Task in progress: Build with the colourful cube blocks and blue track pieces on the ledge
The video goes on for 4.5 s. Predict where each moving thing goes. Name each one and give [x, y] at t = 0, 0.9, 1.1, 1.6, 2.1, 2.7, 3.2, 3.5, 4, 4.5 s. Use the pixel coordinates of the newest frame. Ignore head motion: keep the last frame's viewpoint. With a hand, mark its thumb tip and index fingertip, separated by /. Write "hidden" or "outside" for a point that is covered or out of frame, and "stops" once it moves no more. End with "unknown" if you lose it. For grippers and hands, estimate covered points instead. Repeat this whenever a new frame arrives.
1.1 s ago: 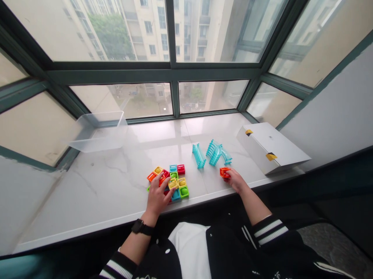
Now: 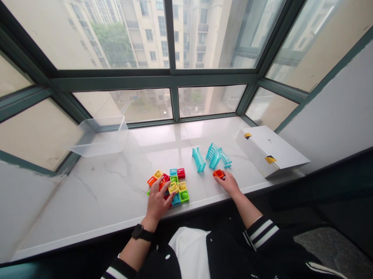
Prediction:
yellow cube block: [173, 188] [173, 188] [173, 188] [179, 182] [203, 169] [194, 178] [186, 184] [185, 183] [198, 182] [203, 178]
left hand: [172, 191]/[171, 182] [173, 191]/[172, 182] [173, 191]/[172, 182] [174, 192]/[171, 182] [168, 189]/[171, 182] [170, 191]/[167, 179] [183, 192]/[183, 180] [184, 188]/[183, 178] [180, 188]/[178, 175] [170, 185]/[168, 177]
right hand: [216, 177]/[220, 172] [211, 175]/[211, 171] [187, 191]/[183, 180] [181, 188]/[177, 176] [202, 177]/[205, 163] [193, 186]/[196, 173] [187, 193]/[187, 177] [188, 190]/[189, 172] [200, 185]/[197, 178] [209, 180]/[203, 174]

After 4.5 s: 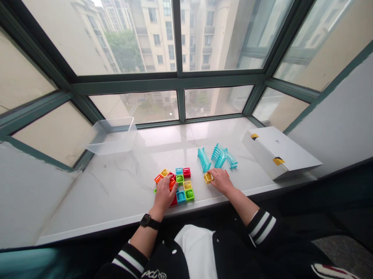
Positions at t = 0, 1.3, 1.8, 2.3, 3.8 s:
green cube block: [190, 195] [190, 195] [190, 194] [191, 194] [190, 183]
yellow cube block: [188, 185] [188, 185] [188, 185] [188, 184] [179, 183]
right hand: [214, 180]/[208, 174] [212, 180]/[208, 172] [194, 200]/[190, 194] [197, 198]/[195, 197] [191, 193]/[190, 179]

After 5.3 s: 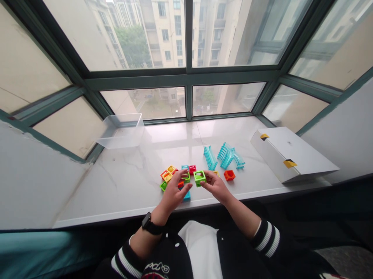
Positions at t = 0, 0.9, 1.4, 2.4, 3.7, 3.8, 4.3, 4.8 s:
green cube block: [200, 178] [203, 185] [228, 175] [220, 188] stops
left hand: [190, 183]/[187, 171] [198, 182]/[202, 183] [198, 185]/[199, 178] [215, 187]/[216, 186] [214, 178]/[215, 175] [214, 178]/[215, 174] [214, 178]/[214, 174] [195, 177]/[198, 174]
right hand: [200, 183]/[199, 173] [207, 188]/[203, 177] [232, 180]/[229, 171] [222, 193]/[217, 183] [218, 183]/[216, 177] stops

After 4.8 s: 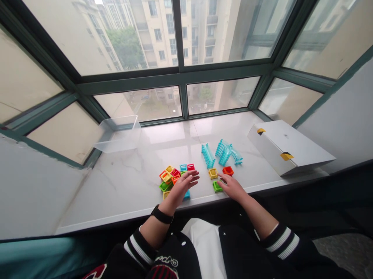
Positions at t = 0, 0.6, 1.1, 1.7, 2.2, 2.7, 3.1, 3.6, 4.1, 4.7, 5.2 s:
orange cube block: [176, 180] [176, 180] [179, 181] [199, 172] [206, 176] [201, 180] [201, 177] [210, 177] [223, 176] [230, 169] [230, 169]
left hand: [193, 176]/[196, 172] [174, 186]/[174, 174] [179, 188]/[175, 175] [177, 184]/[171, 173] [184, 185]/[181, 171] [198, 185]/[197, 173] [200, 182]/[195, 175] [207, 185]/[203, 174] [214, 190]/[213, 175] [194, 184]/[195, 176] [194, 185]/[196, 178]
right hand: [218, 182]/[216, 175] [195, 184]/[190, 173] [184, 185]/[177, 178] [199, 176]/[201, 168] [206, 181]/[207, 172] [201, 186]/[200, 174] [199, 184]/[200, 168] [207, 184]/[210, 166] [220, 183]/[222, 168] [228, 173]/[233, 162] [227, 174]/[231, 163]

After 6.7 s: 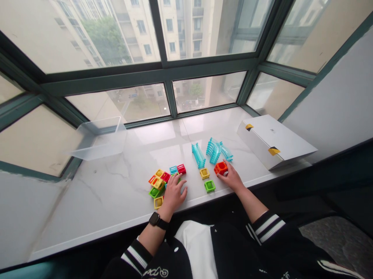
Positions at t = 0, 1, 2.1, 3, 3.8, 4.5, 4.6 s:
red cube block: [181, 169] [182, 177] [197, 169] [186, 180] [243, 157] [232, 166] [232, 167]
left hand: [185, 187]/[187, 183] [182, 186]/[185, 182] [180, 184]/[182, 178] stops
right hand: [218, 173]/[222, 160] [190, 182]/[185, 171] [198, 174]/[197, 163] [185, 188]/[184, 171] [237, 161]/[246, 150] [229, 171]/[233, 162] [229, 172]/[232, 162]

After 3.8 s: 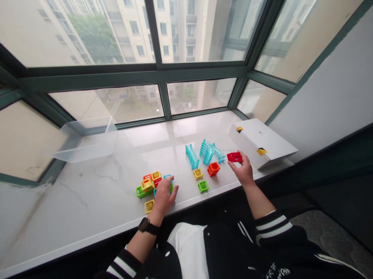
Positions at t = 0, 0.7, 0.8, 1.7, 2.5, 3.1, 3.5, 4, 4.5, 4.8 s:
red cube block: [235, 157] [224, 167] [224, 168] [221, 168] [220, 167] [221, 169] [224, 168] stops
left hand: [176, 186]/[174, 177] [176, 186]/[175, 179] [176, 186]/[175, 179] [176, 186]/[176, 180] [176, 185]/[176, 180] [176, 185]/[176, 180] [176, 185]/[176, 180] [176, 186]/[176, 180] [163, 186]/[163, 177] [147, 190]/[139, 179]
right hand: [229, 161]/[238, 151] [222, 172]/[225, 163] [222, 172]/[225, 163] [219, 172]/[216, 159] [218, 172]/[213, 162] [219, 173]/[213, 161] [225, 171]/[219, 164] [228, 169]/[222, 161] [212, 167]/[205, 161] [181, 188]/[174, 179]

